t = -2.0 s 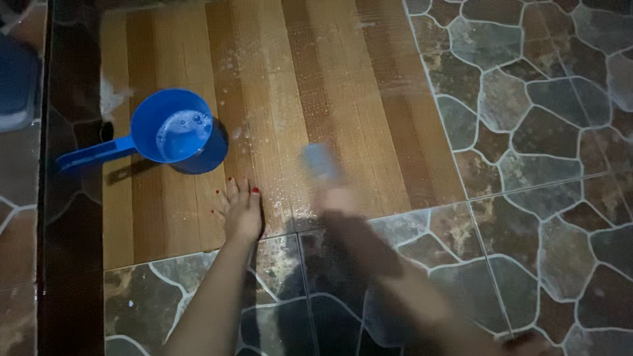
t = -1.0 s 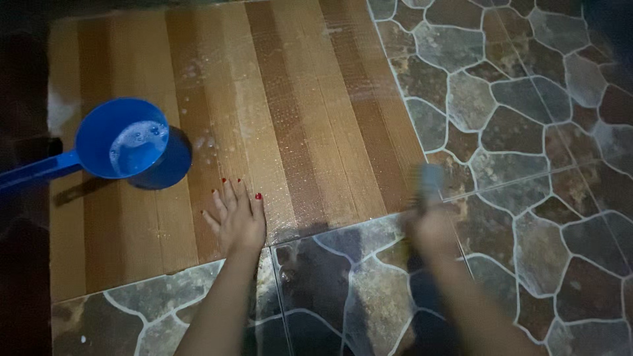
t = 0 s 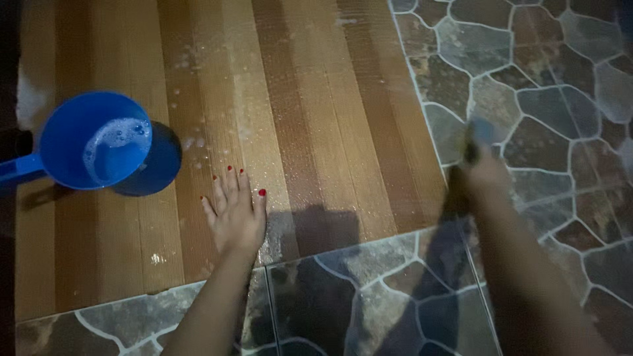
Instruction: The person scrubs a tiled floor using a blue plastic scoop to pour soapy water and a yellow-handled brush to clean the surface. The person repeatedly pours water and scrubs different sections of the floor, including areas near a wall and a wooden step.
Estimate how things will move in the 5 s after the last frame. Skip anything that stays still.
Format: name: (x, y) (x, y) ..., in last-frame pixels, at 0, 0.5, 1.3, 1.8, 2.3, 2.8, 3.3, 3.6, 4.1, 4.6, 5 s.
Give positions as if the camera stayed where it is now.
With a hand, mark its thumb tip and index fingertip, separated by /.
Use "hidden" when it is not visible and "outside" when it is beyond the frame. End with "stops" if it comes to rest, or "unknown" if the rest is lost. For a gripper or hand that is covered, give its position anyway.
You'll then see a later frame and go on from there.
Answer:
grey-blue scrub brush with yellow bristles: (477, 148) (408, 222) (594, 288) (350, 290) (479, 225) (362, 214) (410, 129) (478, 169) (389, 198) (580, 321) (537, 341)
left hand: (262, 194)/(241, 170) (245, 205)/(239, 188) (298, 248)/(281, 222) (291, 267)/(279, 247) (309, 283)/(290, 254) (301, 266)/(276, 238) (353, 200)/(338, 167) (374, 177)/(372, 144) (371, 160)/(370, 135) (359, 170)/(360, 143) (344, 223)/(353, 190)
right hand: (455, 165)/(473, 145) (397, 255)/(401, 256) (562, 297)/(584, 289) (363, 316)/(359, 299) (456, 250)/(467, 226) (363, 245)/(367, 239) (399, 156)/(402, 137) (461, 175)/(484, 162) (385, 208)/(397, 214) (555, 322)/(578, 328) outside

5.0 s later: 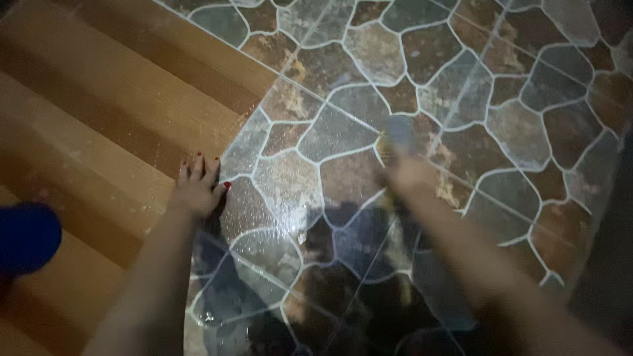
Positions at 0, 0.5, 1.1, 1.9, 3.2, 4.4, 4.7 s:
grey-blue scrub brush with yellow bristles: (400, 146) (301, 214) (512, 140) (390, 79) (477, 122) (455, 142) (382, 152)
left hand: (228, 184)/(217, 157) (265, 177)/(253, 152) (344, 179)/(340, 144) (328, 137)/(337, 100) (428, 164)/(448, 110) (406, 112)/(405, 87) (209, 143)/(196, 115)
right hand: (384, 181)/(398, 171) (318, 238)/(323, 210) (492, 147)/(510, 137) (382, 90)/(379, 79) (448, 139)/(467, 120) (444, 159)/(451, 136) (374, 162)/(385, 140)

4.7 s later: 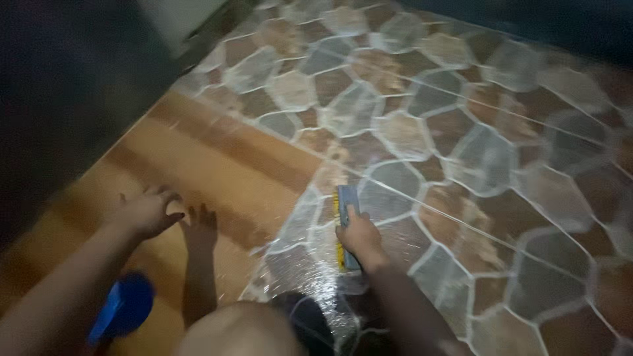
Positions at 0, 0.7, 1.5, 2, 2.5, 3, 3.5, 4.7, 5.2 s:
grey-blue scrub brush with yellow bristles: (347, 220) (151, 250) (396, 239) (502, 282) (528, 283) (499, 338) outside outside outside
blue plastic water scoop: (111, 311) (61, 323) (255, 190) (437, 177) (457, 191) (472, 169) (449, 137) stops
left hand: (181, 216)/(175, 193) (36, 320)/(41, 302) (251, 169)/(263, 162) (416, 143)/(434, 142) (440, 161)/(458, 161) (470, 158)/(477, 167) (463, 186)/(467, 185) (518, 164)/(505, 177) (547, 238)/(557, 238)
right hand: (338, 229)/(350, 207) (154, 270)/(156, 231) (388, 249)/(410, 214) (495, 282)/(522, 274) (516, 289)/(548, 274) (471, 333)/(520, 346) (427, 355)/outside outside (433, 336)/(447, 355)

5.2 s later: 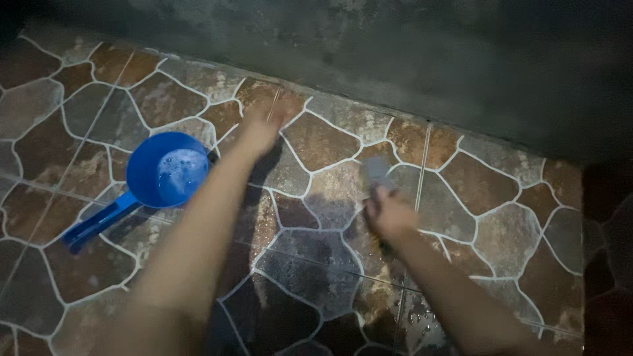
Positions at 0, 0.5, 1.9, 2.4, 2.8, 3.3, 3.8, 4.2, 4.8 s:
grey-blue scrub brush with yellow bristles: (379, 188) (286, 144) (326, 138) (511, 232) (313, 204) (368, 174) (455, 225) (359, 202) (471, 231)
left hand: (282, 113)/(280, 108) (281, 184)/(267, 161) (284, 188)/(268, 162) (290, 188)/(275, 161) (293, 178)/(278, 168) (297, 216)/(283, 187) (322, 241)/(311, 201) (340, 249)/(337, 202) (347, 244)/(332, 202)
right hand: (367, 203)/(377, 193) (288, 164)/(285, 147) (316, 160)/(319, 142) (491, 231)/(514, 229) (311, 233)/(314, 225) (353, 194)/(366, 181) (438, 227)/(457, 220) (354, 221)/(359, 214) (457, 232)/(479, 223)

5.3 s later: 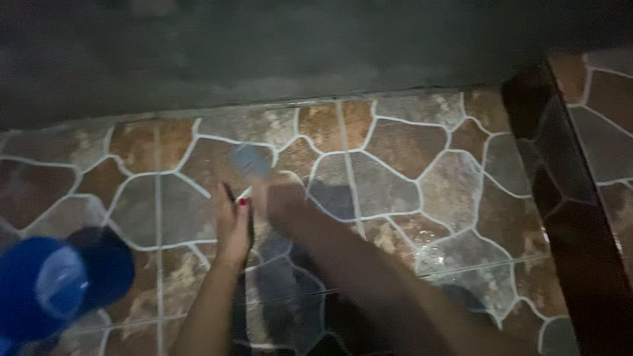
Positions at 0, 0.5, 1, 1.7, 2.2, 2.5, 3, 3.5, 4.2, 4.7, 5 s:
grey-blue scrub brush with yellow bristles: (255, 170) (335, 167) (528, 302) (356, 187) (483, 168) (485, 175) (484, 250) (477, 148) (259, 142) (445, 145) (467, 172)
left hand: (246, 199)/(220, 182) (275, 189)/(269, 168) (391, 210)/(389, 175) (347, 159)/(341, 142) (376, 199)/(367, 162) (375, 190)/(367, 149) (372, 192)/(365, 155) (365, 197)/(359, 162) (280, 203)/(258, 180) (268, 212)/(250, 189) (266, 202)/(248, 180)
right hand: (259, 201)/(265, 186) (325, 183)/(334, 186) (505, 299)/(541, 298) (359, 204)/(373, 206) (466, 173)/(482, 167) (463, 187)/(486, 174) (461, 266)/(485, 242) (449, 157)/(473, 147) (251, 153)/(260, 153) (438, 157)/(443, 157) (456, 184)/(467, 173)

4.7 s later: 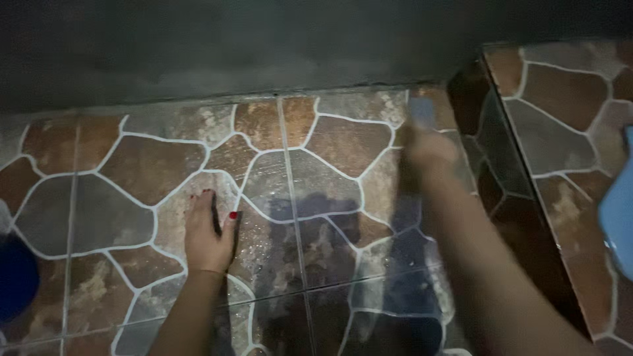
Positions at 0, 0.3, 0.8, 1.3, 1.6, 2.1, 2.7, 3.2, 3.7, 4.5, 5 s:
grey-blue scrub brush with yellow bristles: (421, 125) (446, 151) (218, 144) (281, 83) (442, 100) (429, 218) (235, 298) (309, 286) outside (369, 284) outside
left hand: (233, 216)/(210, 192) (231, 204)/(208, 182) (188, 171)/(174, 150) (183, 218)/(158, 206) (191, 237)/(159, 223) (200, 290)/(194, 264) (236, 267)/(216, 231) (226, 282)/(225, 247) (243, 296)/(241, 252) (240, 284)/(236, 248) (264, 295)/(256, 251)
right hand: (415, 139)/(421, 138) (436, 166)/(446, 153) (221, 173)/(225, 173) (284, 110)/(291, 113) (412, 121)/(433, 102) (404, 236)/(417, 216) (223, 324)/(228, 300) (294, 314)/(313, 287) outside (369, 314)/(376, 300) outside

